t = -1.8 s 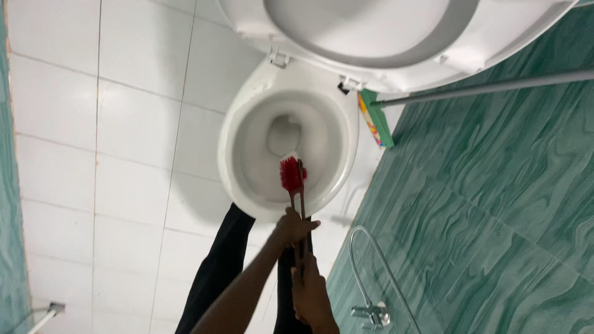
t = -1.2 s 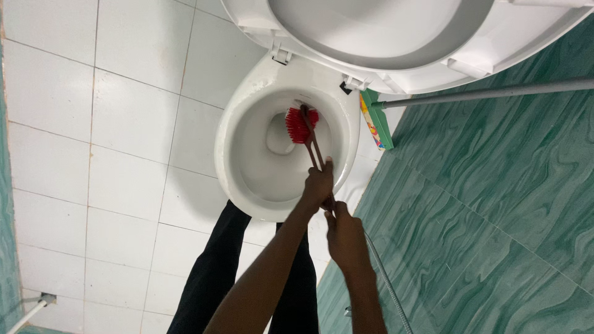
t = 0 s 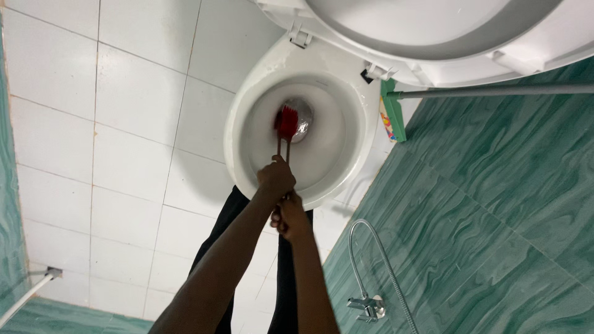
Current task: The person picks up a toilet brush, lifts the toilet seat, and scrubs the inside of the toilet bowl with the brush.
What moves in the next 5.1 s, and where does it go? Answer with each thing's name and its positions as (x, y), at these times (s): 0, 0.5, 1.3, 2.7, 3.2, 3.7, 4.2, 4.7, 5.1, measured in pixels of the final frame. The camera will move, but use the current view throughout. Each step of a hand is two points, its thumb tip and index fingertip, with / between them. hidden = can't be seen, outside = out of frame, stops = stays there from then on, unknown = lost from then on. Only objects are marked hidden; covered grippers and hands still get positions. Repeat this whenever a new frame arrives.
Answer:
red-bristled toilet brush: (285, 139) (292, 160) (273, 133) (263, 146) (313, 205) (345, 148) (299, 123) (284, 144) (273, 153)
left hand: (289, 173)/(274, 160) (307, 196)/(297, 196) (263, 186)/(257, 143) (256, 201)/(247, 161) (318, 240)/(309, 234) (353, 165)/(355, 162) (294, 138)/(310, 128) (293, 170)/(268, 146) (270, 186)/(258, 162)
right hand: (279, 194)/(277, 187) (291, 216)/(303, 203) (232, 218)/(235, 211) (234, 234)/(230, 237) (299, 291)/(312, 272) (341, 220)/(352, 199) (281, 199)/(282, 187) (265, 241)/(277, 204) (256, 269)/(275, 226)

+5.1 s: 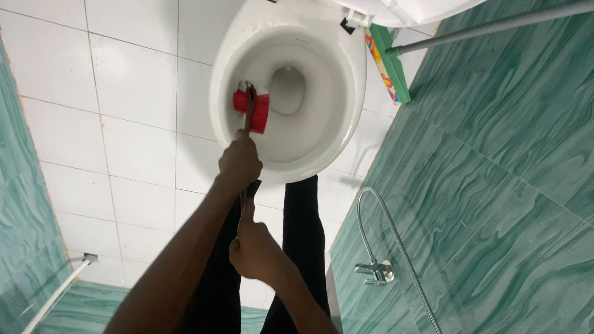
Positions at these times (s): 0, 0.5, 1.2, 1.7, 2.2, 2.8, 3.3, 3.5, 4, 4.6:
red-bristled toilet brush: (249, 125) (268, 179) (238, 134) (250, 164) (250, 169) (274, 181) (239, 150) (275, 177) (332, 123) (290, 85)
left hand: (253, 161)/(238, 137) (273, 203)/(266, 192) (241, 169)/(227, 147) (257, 191)/(254, 185) (258, 204)/(236, 180) (292, 211)/(267, 200) (246, 185)/(233, 170) (282, 203)/(263, 192) (346, 149)/(344, 152) (299, 103)/(309, 93)
right hand: (236, 245)/(255, 201) (251, 255)/(270, 232) (211, 232)/(236, 194) (224, 253)/(248, 233) (245, 253)/(246, 257) (264, 260)/(266, 262) (221, 229)/(221, 241) (259, 256)/(263, 258) (338, 199)/(347, 190) (299, 157)/(294, 150)

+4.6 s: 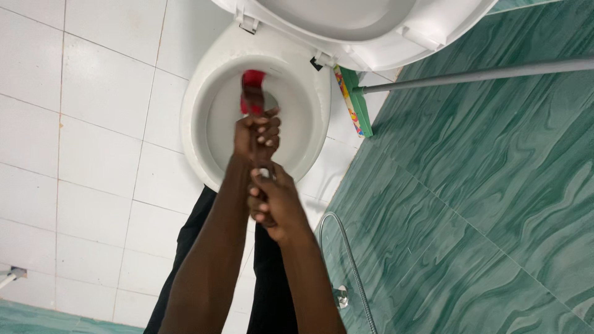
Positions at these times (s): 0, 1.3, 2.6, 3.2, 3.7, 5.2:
red-bristled toilet brush: (255, 107) (252, 193) (250, 182) (224, 124) (237, 150) (238, 137)
left hand: (265, 123)/(275, 115) (265, 219)/(251, 206) (253, 220)/(238, 199) (223, 156)/(214, 141) (239, 176)/(229, 161) (257, 171)/(245, 162)
right hand: (256, 174)/(254, 166) (249, 273)/(269, 243) (224, 260)/(240, 245) (200, 183)/(191, 195) (221, 202)/(217, 208) (240, 187)/(243, 199)

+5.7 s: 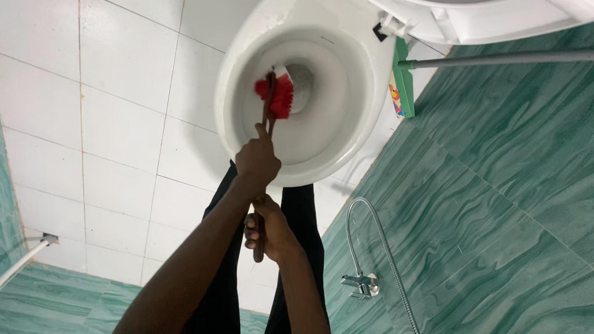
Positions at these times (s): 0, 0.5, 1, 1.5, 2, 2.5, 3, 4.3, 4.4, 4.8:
red-bristled toilet brush: (268, 117) (258, 159) (292, 187) (251, 154) (247, 141) (317, 179) (346, 107) (274, 179) (277, 183) (259, 142)
left hand: (273, 162)/(256, 128) (261, 199)/(242, 173) (300, 228)/(281, 212) (245, 195)/(237, 169) (255, 184)/(233, 160) (327, 213)/(320, 219) (357, 129)/(361, 130) (278, 219)/(267, 203) (285, 221)/(272, 205) (257, 177)/(245, 157)
right hand: (256, 198)/(248, 199) (246, 245)/(244, 248) (279, 282)/(278, 279) (224, 232)/(217, 241) (227, 229)/(229, 232) (304, 278)/(309, 256) (354, 192)/(355, 179) (259, 296)/(289, 251) (261, 294)/(293, 254) (225, 243)/(245, 209)

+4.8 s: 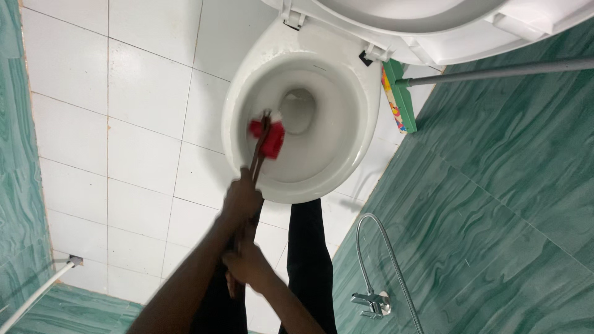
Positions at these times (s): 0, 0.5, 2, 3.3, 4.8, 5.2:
red-bristled toilet brush: (258, 156) (261, 151) (310, 191) (257, 164) (283, 105) (277, 125)
left hand: (258, 189)/(246, 171) (258, 187)/(249, 168) (321, 221)/(320, 222) (268, 202)/(261, 197) (277, 121)/(303, 113) (287, 166)/(267, 139)
right hand: (228, 254)/(247, 221) (231, 251)/(247, 219) (302, 284)/(308, 261) (236, 263)/(246, 246) (274, 188)/(290, 154) (264, 231)/(283, 188)

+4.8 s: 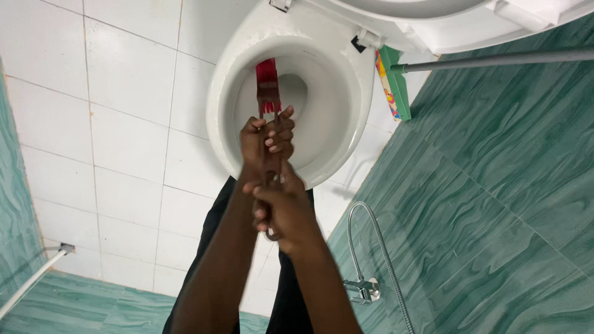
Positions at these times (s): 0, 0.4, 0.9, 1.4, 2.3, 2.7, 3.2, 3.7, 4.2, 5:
red-bristled toilet brush: (269, 102) (265, 122) (260, 169) (265, 137) (260, 183) (293, 183) (324, 139) (245, 172) (278, 179) (289, 110)
left hand: (264, 119)/(291, 111) (277, 164)/(256, 136) (271, 195)/(269, 192) (266, 176)/(254, 152) (265, 228)/(262, 216) (298, 224)/(284, 204) (334, 182)/(323, 172) (247, 219)/(231, 197) (278, 215)/(262, 202) (302, 138)/(304, 131)
right hand: (258, 191)/(276, 153) (251, 232)/(271, 187) (240, 274)/(266, 247) (232, 232)/(237, 224) (228, 284)/(234, 270) (274, 274)/(274, 270) (310, 238)/(310, 235) (235, 260)/(217, 272) (248, 267)/(248, 266) (283, 204)/(284, 189)

